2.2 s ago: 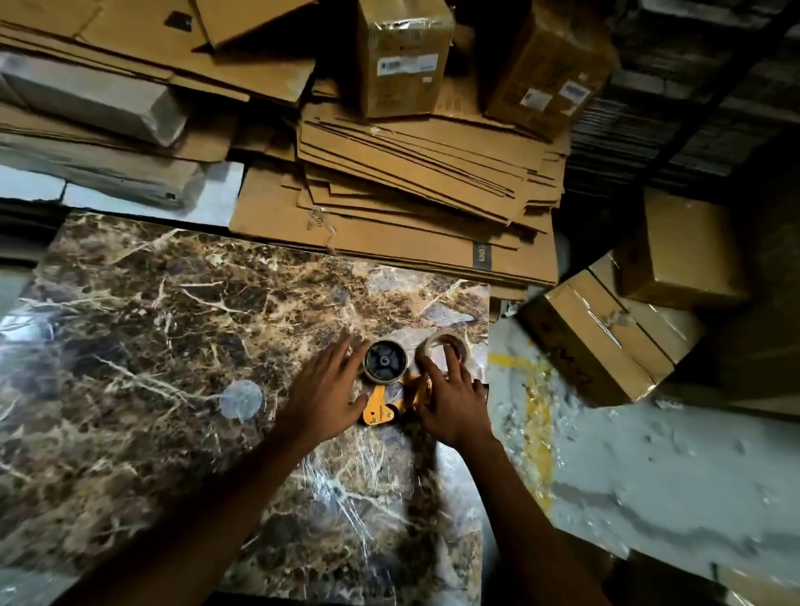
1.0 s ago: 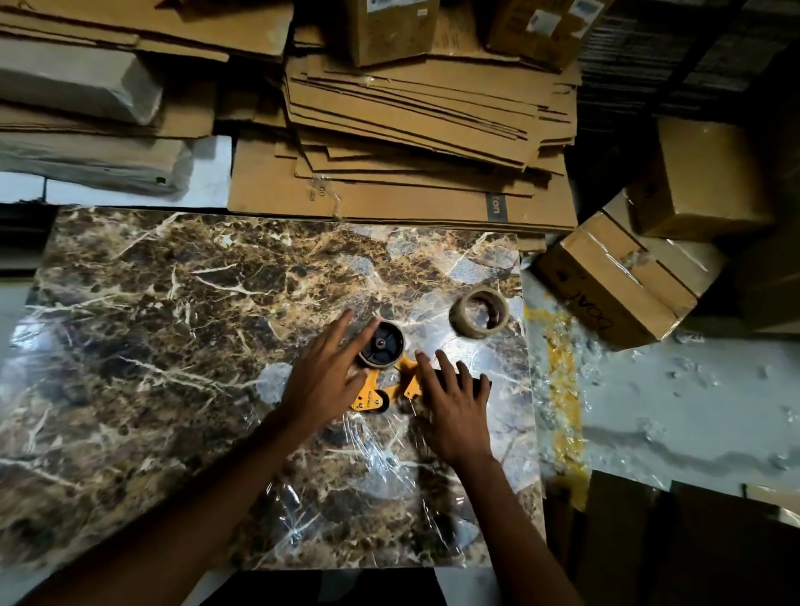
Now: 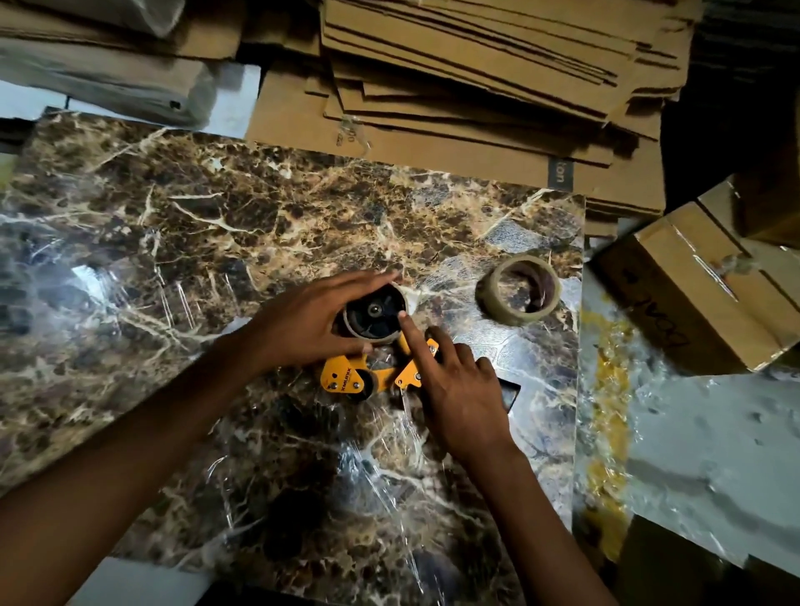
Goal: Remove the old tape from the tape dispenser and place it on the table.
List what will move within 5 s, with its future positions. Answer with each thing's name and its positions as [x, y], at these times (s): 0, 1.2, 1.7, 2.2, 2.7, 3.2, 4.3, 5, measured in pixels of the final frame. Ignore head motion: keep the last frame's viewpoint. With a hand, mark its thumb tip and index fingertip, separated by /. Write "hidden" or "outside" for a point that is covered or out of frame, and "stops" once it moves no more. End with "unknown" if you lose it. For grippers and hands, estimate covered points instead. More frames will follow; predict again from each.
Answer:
orange tape dispenser with black handle: [388, 364] [389, 361] [385, 363] [387, 361] [383, 364] [368, 369] [373, 378] [373, 381]
used-up tape roll (cardboard core): [375, 311] [380, 309] [377, 309] [376, 312] [376, 315] [365, 314] [359, 324] [359, 326]
left hand: [372, 345]/[393, 265] [388, 348]/[404, 257] [362, 300]/[369, 278] [366, 315]/[377, 287] [363, 315]/[374, 283] [376, 333]/[378, 262] [341, 357]/[372, 278] [370, 341]/[397, 273]
right hand: [421, 392]/[412, 314] [422, 387]/[428, 310] [397, 304]/[401, 292] [392, 307]/[407, 294] [392, 302]/[409, 293] [371, 325]/[378, 254] [349, 360]/[348, 297] [350, 364]/[343, 303]

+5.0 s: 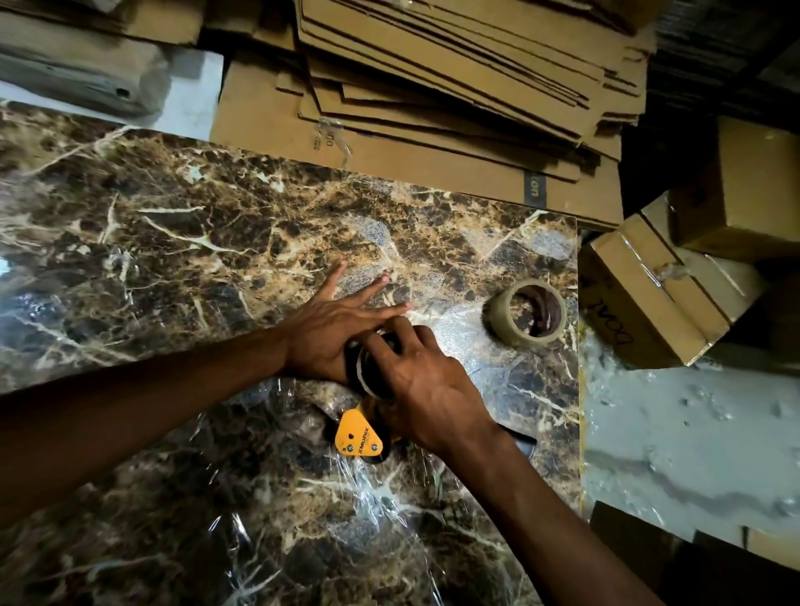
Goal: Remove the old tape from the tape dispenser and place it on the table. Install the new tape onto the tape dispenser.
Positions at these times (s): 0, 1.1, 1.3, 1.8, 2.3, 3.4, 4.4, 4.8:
used-up tape roll (cardboard core): [388, 364] [395, 355] [395, 355] [395, 353] [401, 370] [444, 258] stops
full roll of clear tape: [528, 314] [528, 314] [528, 314] [528, 314] [528, 314] [528, 314] [454, 312] [405, 346]
left hand: [385, 372]/[409, 299] [387, 357]/[410, 308] [380, 358]/[407, 311] [383, 357]/[401, 317] [389, 370]/[399, 330] [380, 383]/[392, 280] [383, 378]/[394, 280] [352, 327]/[380, 291]
right hand: [372, 401]/[364, 337] [353, 366]/[390, 325] [372, 365]/[389, 333] [378, 351]/[394, 313] [428, 353]/[434, 339] [438, 271]/[462, 224] [474, 291]/[469, 279] [434, 347]/[409, 312]

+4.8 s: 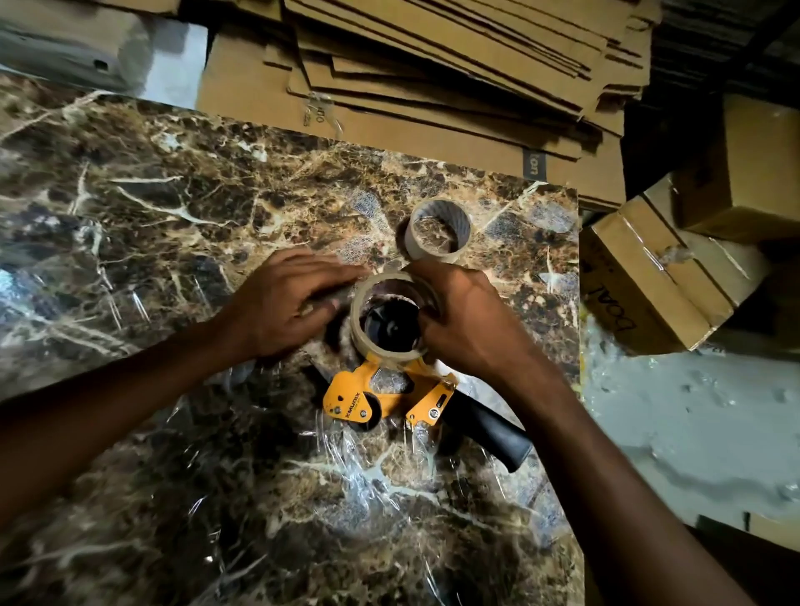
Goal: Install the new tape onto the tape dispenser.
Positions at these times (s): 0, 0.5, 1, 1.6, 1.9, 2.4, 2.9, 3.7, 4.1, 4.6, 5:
full roll of clear tape: [394, 317] [392, 327] [395, 330] [395, 325] [397, 324] [403, 320] [393, 342] [375, 342] [370, 336] [384, 338] [387, 339]
left hand: [340, 300]/[368, 261] [361, 322]/[374, 274] [367, 303]/[388, 277] [380, 289]/[397, 272] [385, 288]/[407, 273] [392, 281]/[409, 273] [395, 298]/[409, 289] [366, 304]/[386, 273] [345, 276]/[355, 241] [342, 300]/[356, 286] [367, 336]/[363, 307]
right hand: [425, 317]/[398, 281] [421, 327]/[404, 284] [415, 309]/[420, 312] [418, 296]/[412, 282] [424, 303]/[417, 286] [434, 305]/[423, 294] [425, 332]/[422, 312] [390, 342]/[382, 304] [332, 359]/[346, 307] [405, 361]/[377, 299] [421, 358]/[403, 302]

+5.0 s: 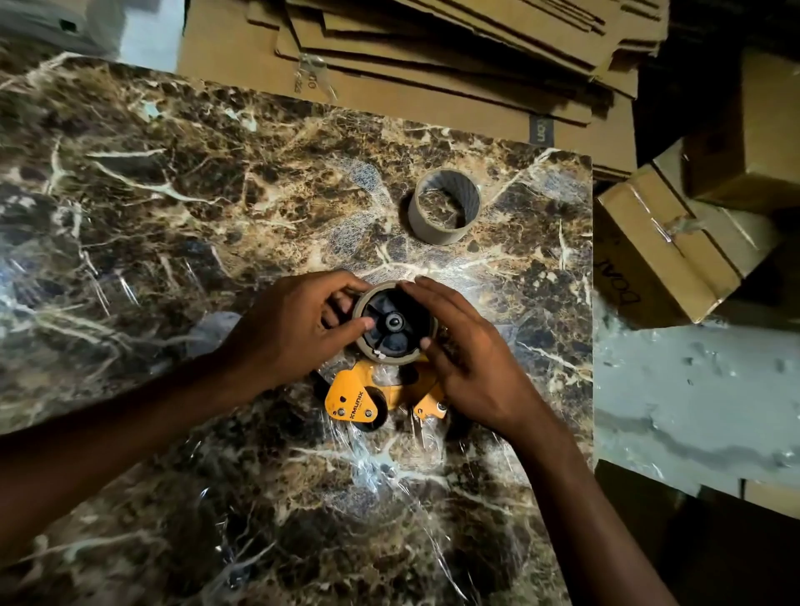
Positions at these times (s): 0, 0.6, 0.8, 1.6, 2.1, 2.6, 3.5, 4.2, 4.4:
left hand: [372, 320]/[366, 289] [374, 325]/[368, 274] [390, 442]/[395, 405] [401, 453]/[395, 394] [405, 443]/[408, 383] [394, 481]/[389, 416] [406, 464]/[407, 395] [409, 442]/[400, 358] [410, 447]/[409, 367]
right hand: [429, 341]/[408, 282] [422, 350]/[411, 292] [420, 367]/[409, 306] [427, 382]/[410, 327] [425, 384]/[406, 331] [431, 372]/[411, 332] [432, 367]/[411, 340] [443, 366]/[412, 339] [443, 365]/[412, 340]

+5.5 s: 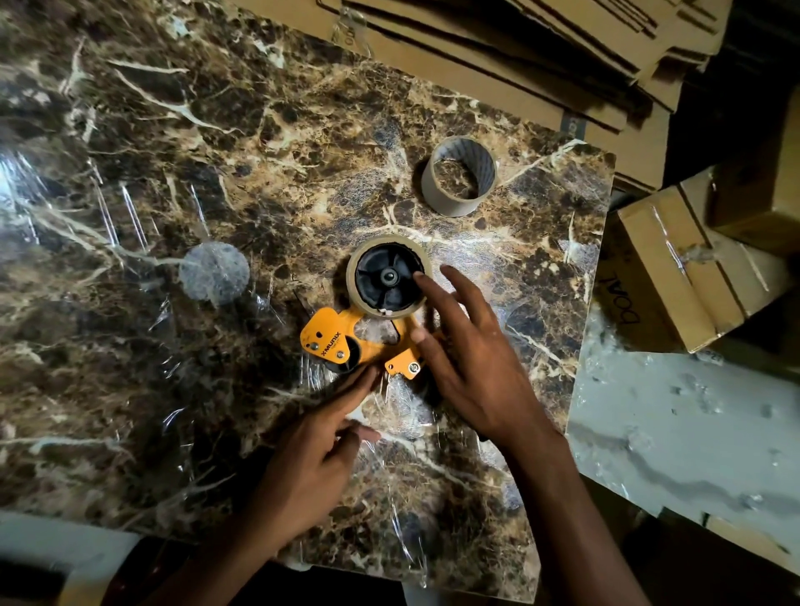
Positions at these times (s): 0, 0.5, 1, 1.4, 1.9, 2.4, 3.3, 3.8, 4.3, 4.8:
orange tape dispenser with black handle: [381, 340] [379, 346] [393, 330] [395, 324] [392, 337] [395, 345] [406, 349] [427, 324] [428, 321] [421, 322]
full roll of clear tape: [389, 276] [380, 284] [400, 265] [400, 265] [394, 272] [397, 279] [418, 284] [447, 260] [449, 257] [442, 256]
left hand: [356, 436]/[383, 363] [351, 446]/[385, 373] [358, 420]/[374, 363] [424, 328]/[425, 307] [375, 346]/[376, 319] [357, 467]/[380, 400] unknown
right hand: [416, 329]/[420, 273] [427, 394]/[440, 320] [437, 378]/[453, 308] [435, 380]/[453, 312] [439, 381]/[450, 313] [445, 385]/[455, 317] [436, 401]/[464, 339] [458, 377]/[483, 318] [455, 376]/[482, 318] [420, 377]/[469, 291]

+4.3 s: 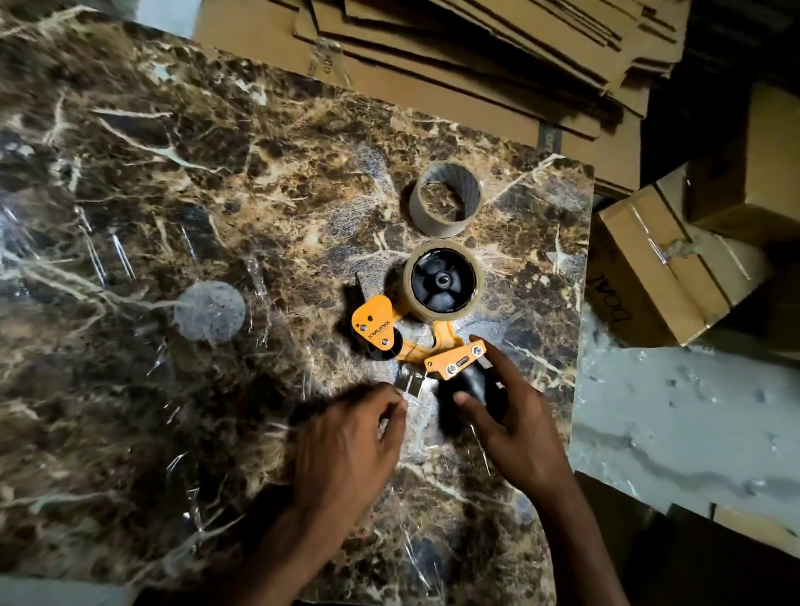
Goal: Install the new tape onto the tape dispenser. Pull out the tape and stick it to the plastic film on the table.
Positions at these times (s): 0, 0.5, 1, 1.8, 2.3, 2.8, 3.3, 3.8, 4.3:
orange tape dispenser with black handle: [426, 344] [420, 348] [424, 343] [416, 331] [414, 330] [414, 333] [414, 323] [437, 301] [427, 315]
full roll of clear tape: [442, 280] [436, 282] [448, 282] [453, 275] [450, 273] [439, 273] [455, 260] [510, 247] [503, 263]
left hand: [408, 404]/[399, 406] [361, 399]/[351, 403] [376, 411]/[362, 409] [371, 389]/[349, 392] [340, 350]/[320, 362] [326, 359]/[323, 354] [341, 335]/[338, 322] [339, 236]/[356, 252] [364, 299]/[373, 303]
right hand: [458, 397]/[479, 337] [423, 403]/[465, 314] [388, 392]/[454, 313] [387, 374]/[411, 277] [382, 342]/[421, 264] [415, 390]/[463, 361] [414, 395]/[418, 353] [427, 382]/[470, 325] [419, 380]/[453, 326]

